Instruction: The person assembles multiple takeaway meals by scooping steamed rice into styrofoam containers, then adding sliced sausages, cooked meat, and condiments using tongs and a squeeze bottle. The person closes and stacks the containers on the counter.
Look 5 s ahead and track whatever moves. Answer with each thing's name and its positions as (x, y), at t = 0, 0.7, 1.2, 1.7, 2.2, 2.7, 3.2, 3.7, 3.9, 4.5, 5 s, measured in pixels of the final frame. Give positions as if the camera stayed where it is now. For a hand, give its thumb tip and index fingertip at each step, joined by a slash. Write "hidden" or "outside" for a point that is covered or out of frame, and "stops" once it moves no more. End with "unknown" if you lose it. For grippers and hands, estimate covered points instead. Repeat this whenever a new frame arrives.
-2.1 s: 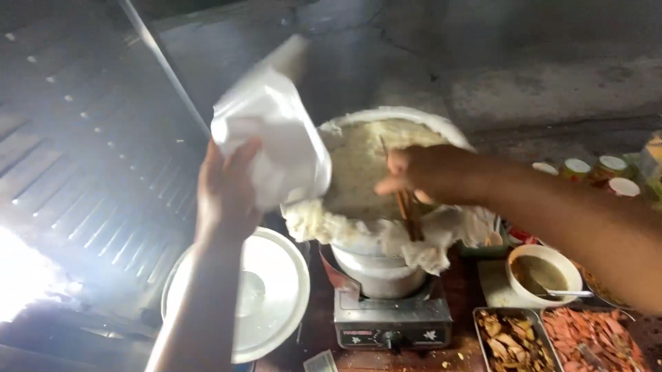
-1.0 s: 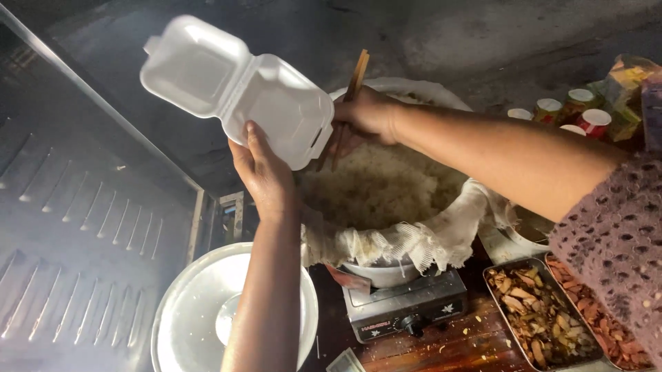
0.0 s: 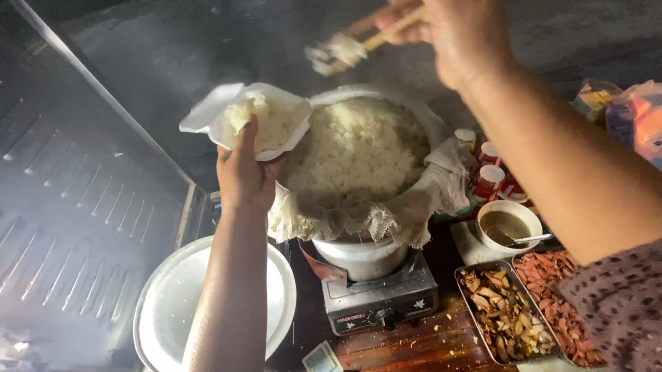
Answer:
white styrofoam clamshell container: (253, 121) (209, 135) (252, 128) (286, 125) (275, 131) (299, 145) (301, 167) (516, 206) (590, 236) (514, 312) (501, 269)
pair of wooden chopsticks: (378, 33) (365, 91) (388, 80) (419, 80) (400, 186) (387, 176) (387, 176) (387, 176) (387, 176) hidden hidden
metal spoon: (530, 239) hidden hidden hidden hidden hidden hidden hidden hidden (549, 232) (523, 227)
left hand: (250, 120)/(242, 114) (253, 133)/(197, 144) (259, 124)/(240, 117) (278, 109)/(279, 108) (195, 140)/(263, 108) (248, 145)/(286, 121) (257, 176)/(279, 163) (481, 221)/(484, 204) (553, 241)/(568, 236) (483, 300)/(503, 303) (477, 254)/(502, 267)
right hand: outside (348, 99)/(352, 98) (354, 65)/(350, 86) (387, 60)/(375, 68) (381, 116)/(375, 116) (336, 118)/(317, 105) (357, 124)/(338, 68) outside/(598, 153) outside (560, 239)/(562, 231) (551, 226)/(543, 224)

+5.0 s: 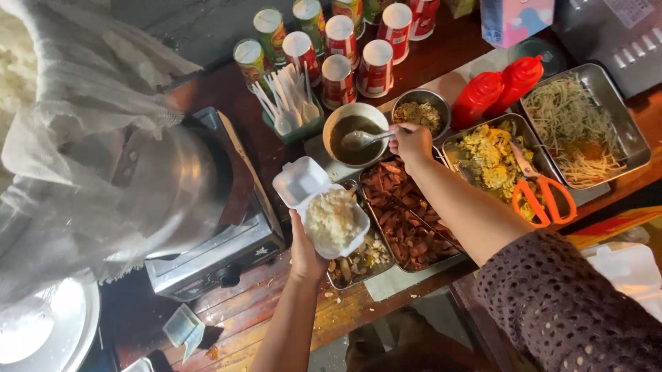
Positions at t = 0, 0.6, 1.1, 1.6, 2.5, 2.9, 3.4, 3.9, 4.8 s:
white styrofoam clamshell container: (323, 209) (336, 179) (335, 180) (331, 224) (336, 251) (338, 253) (336, 252) (337, 252) (354, 233)
metal spoon: (367, 138) (381, 160) (372, 134) (381, 146) stops
metal tongs with black handles: (416, 217) (416, 217) (416, 217) (416, 217) (471, 221) (479, 255) (468, 245) (450, 224) (471, 235)
left hand: (288, 203)/(331, 201) (301, 168)/(331, 168) (297, 180)/(332, 171) (298, 219)/(330, 215) (296, 251)/(329, 243) (298, 252)/(333, 244) (299, 252)/(333, 244) (300, 252)/(330, 243) (323, 234)/(348, 227)
right hand: (398, 128)/(392, 127) (417, 143)/(408, 145) (404, 126)/(401, 126) (447, 239)/(453, 208) (495, 245)/(496, 228) (502, 267)/(504, 248) (494, 264)/(502, 246) (483, 252)/(484, 238) (501, 262)/(487, 246)

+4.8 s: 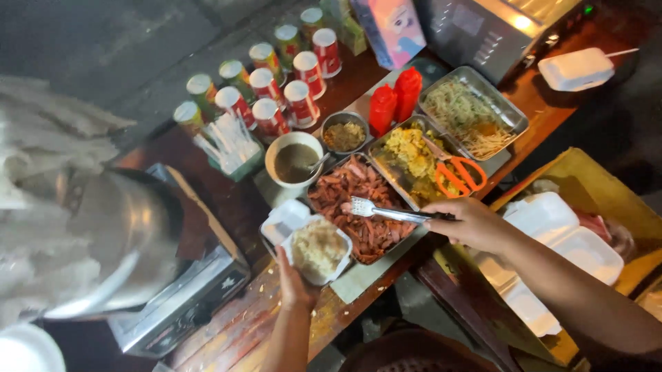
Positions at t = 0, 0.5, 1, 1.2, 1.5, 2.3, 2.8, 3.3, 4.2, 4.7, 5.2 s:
white styrofoam clamshell container: (308, 243) (311, 239) (315, 242) (320, 238) (318, 235) (308, 246) (315, 241) (302, 259) (307, 266) (285, 310) (281, 317)
metal tongs with black handles: (398, 213) (415, 204) (410, 212) (383, 243) (385, 241) (382, 209) (368, 243) (405, 232) (405, 208) (332, 242) (320, 238)
left hand: (277, 248)/(303, 240) (281, 244)/(307, 237) (283, 245)/(313, 242) (286, 238)/(322, 235) (295, 235)/(316, 234) (281, 244)/(302, 247) (284, 239)/(319, 233) (259, 266)/(298, 259) (267, 274)/(309, 263) (245, 321)/(287, 302) (245, 328)/(281, 306)
right hand: (427, 228)/(416, 220) (437, 221)/(431, 209) (440, 227)/(437, 218) (420, 254)/(414, 238) (418, 254)/(410, 237) (407, 227)/(402, 216) (399, 258)/(389, 242) (425, 246)/(423, 236) (432, 224)/(426, 211) (349, 254)/(348, 244) (337, 247)/(338, 241)

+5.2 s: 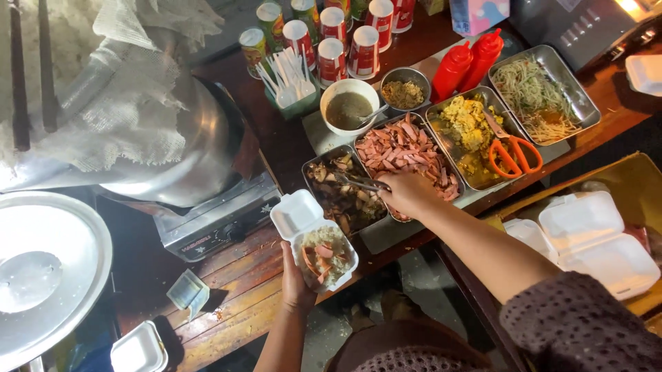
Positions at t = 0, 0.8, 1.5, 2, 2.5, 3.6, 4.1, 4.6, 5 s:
white styrofoam clamshell container: (316, 243) (323, 224) (318, 234) (322, 234) (330, 223) (328, 218) (313, 248) (306, 259) (315, 246)
metal tongs with black handles: (362, 183) (379, 228) (401, 197) (400, 202) (387, 235) (392, 234) (400, 215) (376, 210) (399, 201)
left hand: (283, 243)/(316, 235) (287, 219)/(311, 221) (282, 230)/(320, 234) (288, 223)/(328, 231) (302, 216)/(332, 218) (292, 211)/(337, 213) (270, 244)/(315, 245) (266, 254)/(308, 248) (276, 241)/(323, 238)
right hand: (381, 190)/(382, 187) (414, 242)/(405, 223) (420, 216)/(418, 205) (421, 220)/(417, 209) (421, 249)/(415, 233) (429, 250)/(419, 234) (418, 227)/(415, 215) (402, 219)/(399, 210) (435, 215)/(427, 206)

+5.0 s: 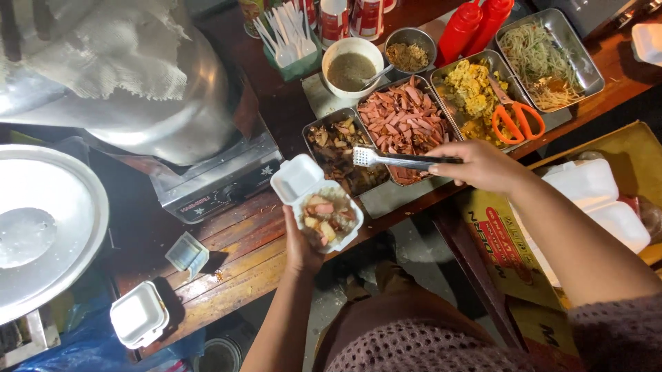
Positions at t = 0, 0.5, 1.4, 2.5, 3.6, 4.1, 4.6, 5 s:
white styrofoam clamshell container: (319, 205) (330, 188) (343, 172) (371, 128) (402, 85) (396, 90) (413, 91) (378, 112)
metal tongs with black handles: (403, 160) (396, 181) (443, 135) stops
red squeeze bottle: (458, 32) (458, 32) (458, 32) (465, 16) (458, 33) (481, 20) outside (467, 30)
left hand: (279, 197)/(326, 198) (290, 179)/(339, 183) (305, 156)/(353, 181) (341, 120)/(358, 122) (354, 67)/(404, 101) (348, 74)/(406, 93) (370, 78)/(410, 118) (350, 109)/(367, 105)
right hand: (441, 172)/(432, 165) (439, 194)/(428, 180) (461, 164)/(469, 141) (467, 33)/(454, 23) (423, 70)/(430, 34) (440, 67)/(445, 34) (460, 12)/(469, 6) (469, 43)/(461, 35)

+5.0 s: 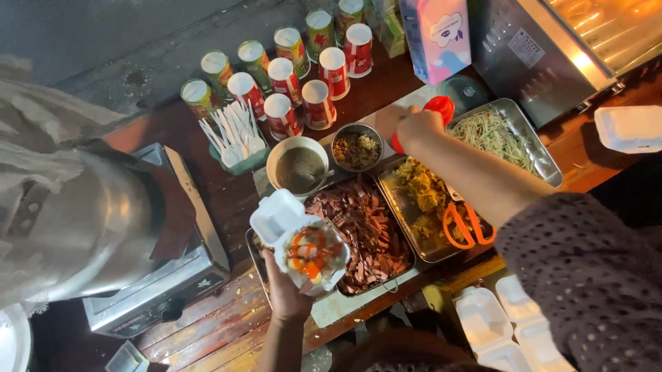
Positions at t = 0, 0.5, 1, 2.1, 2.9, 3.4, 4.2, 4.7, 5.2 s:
white styrofoam clamshell container: (302, 243) (286, 236) (285, 237) (299, 215) (295, 223) (307, 215) (311, 262) (279, 308) (220, 360)
metal tongs with black handles: (378, 240) (367, 232) (384, 167) (353, 204) (381, 152) (395, 187) (368, 226) (354, 247) (354, 247)
left hand: (264, 252)/(295, 228) (243, 244)/(285, 229) (239, 239)/(289, 228) (258, 207)/(305, 204) (256, 215)/(286, 219) (275, 220)/(305, 217) (254, 260)/(300, 288) (232, 281)/(288, 273) (207, 362)/(213, 348)
right hand: (413, 144)/(407, 131) (367, 270)/(378, 233) (403, 186)/(408, 163) (394, 213)/(387, 194) (410, 165)/(405, 155) (430, 215)/(417, 200) (343, 199)/(312, 215) (283, 332)/(275, 308) (285, 340)/(276, 320)

